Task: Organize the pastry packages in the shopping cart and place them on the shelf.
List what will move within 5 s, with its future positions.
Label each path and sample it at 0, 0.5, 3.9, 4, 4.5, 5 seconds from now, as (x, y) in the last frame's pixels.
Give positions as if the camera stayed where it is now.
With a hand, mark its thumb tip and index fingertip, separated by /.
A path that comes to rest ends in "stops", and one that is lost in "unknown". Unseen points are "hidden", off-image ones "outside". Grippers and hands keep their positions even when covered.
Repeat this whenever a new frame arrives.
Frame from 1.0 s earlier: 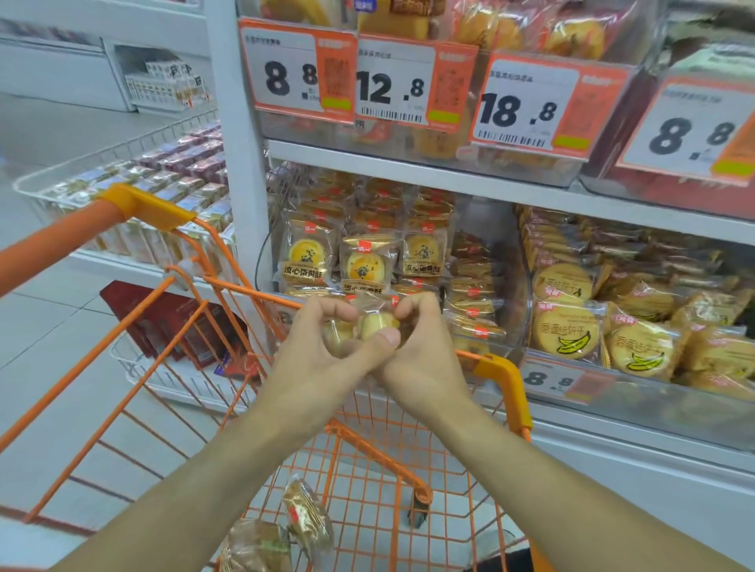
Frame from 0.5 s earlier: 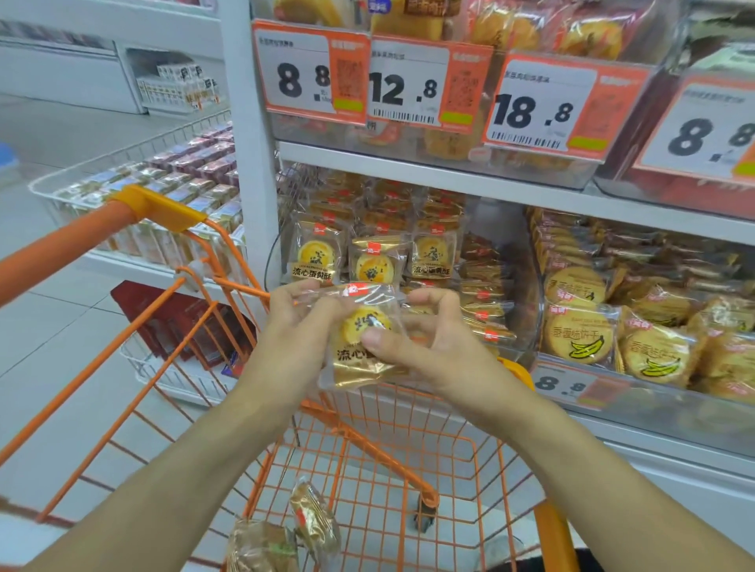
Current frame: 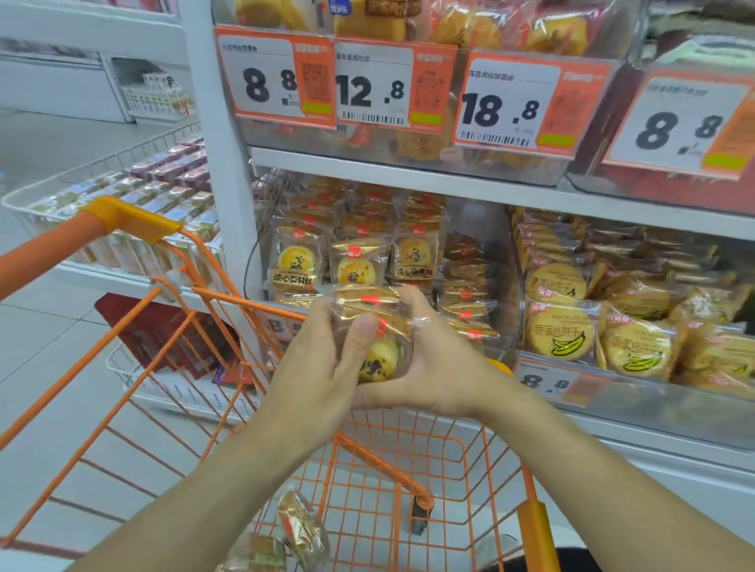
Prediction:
stack of yellow egg-yolk pastry packets: (374, 339) (431, 278) (413, 266) stops
clear-and-gold wrapped yellow pastry: (256, 554) hidden (348, 370) (349, 361) (332, 300) (328, 305)
clear-and-gold wrapped yellow pastry: (302, 528) (302, 528) (393, 337) (383, 334) (377, 298) (388, 283)
left hand: (373, 316)/(372, 304) (379, 287)/(369, 237) (329, 381)/(350, 359) (337, 360)/(355, 339) (366, 305)/(362, 299) (311, 282)/(328, 284)
right hand: (351, 395)/(371, 302) (402, 294)/(451, 256) (375, 313)/(378, 342) (368, 321)/(378, 324) (342, 318)/(380, 287) (417, 251)/(377, 263)

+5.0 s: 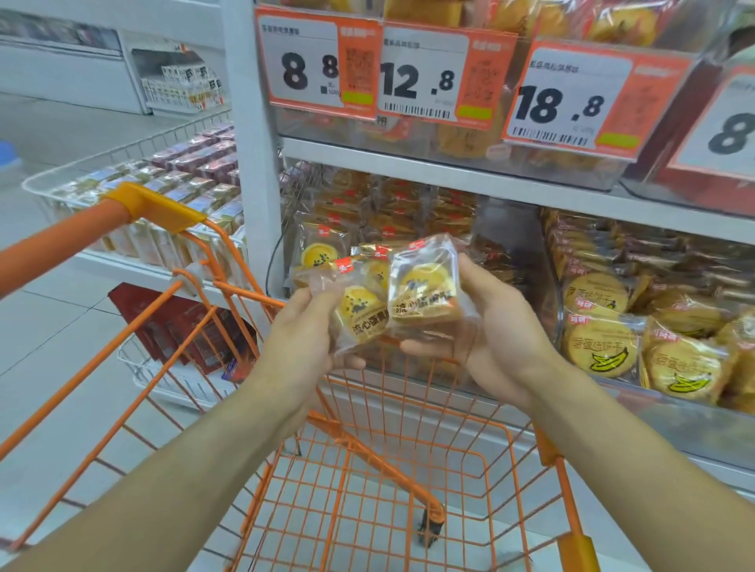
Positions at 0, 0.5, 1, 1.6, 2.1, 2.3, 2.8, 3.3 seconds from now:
clear-and-gold wrapped yellow pastry: (357, 308) (354, 310) (389, 327) (484, 317) hidden hidden hidden hidden
clear-and-gold wrapped yellow pastry: (425, 287) (410, 295) (412, 328) (494, 321) (505, 244) (496, 230) hidden hidden
left hand: (340, 283)/(356, 285) (340, 280)/(362, 277) (428, 315)/(402, 303) (519, 357)/(470, 287) (468, 305)/(455, 245) (467, 306)/(454, 247) (465, 307)/(453, 252) (466, 308)/(455, 253)
right hand: (455, 254)/(409, 265) (418, 290)/(418, 272) (401, 323)/(421, 265) (465, 372)/(485, 281) (503, 278)/(523, 208) (507, 253)/(514, 189) (485, 242)/(493, 189) (490, 245)/(493, 183)

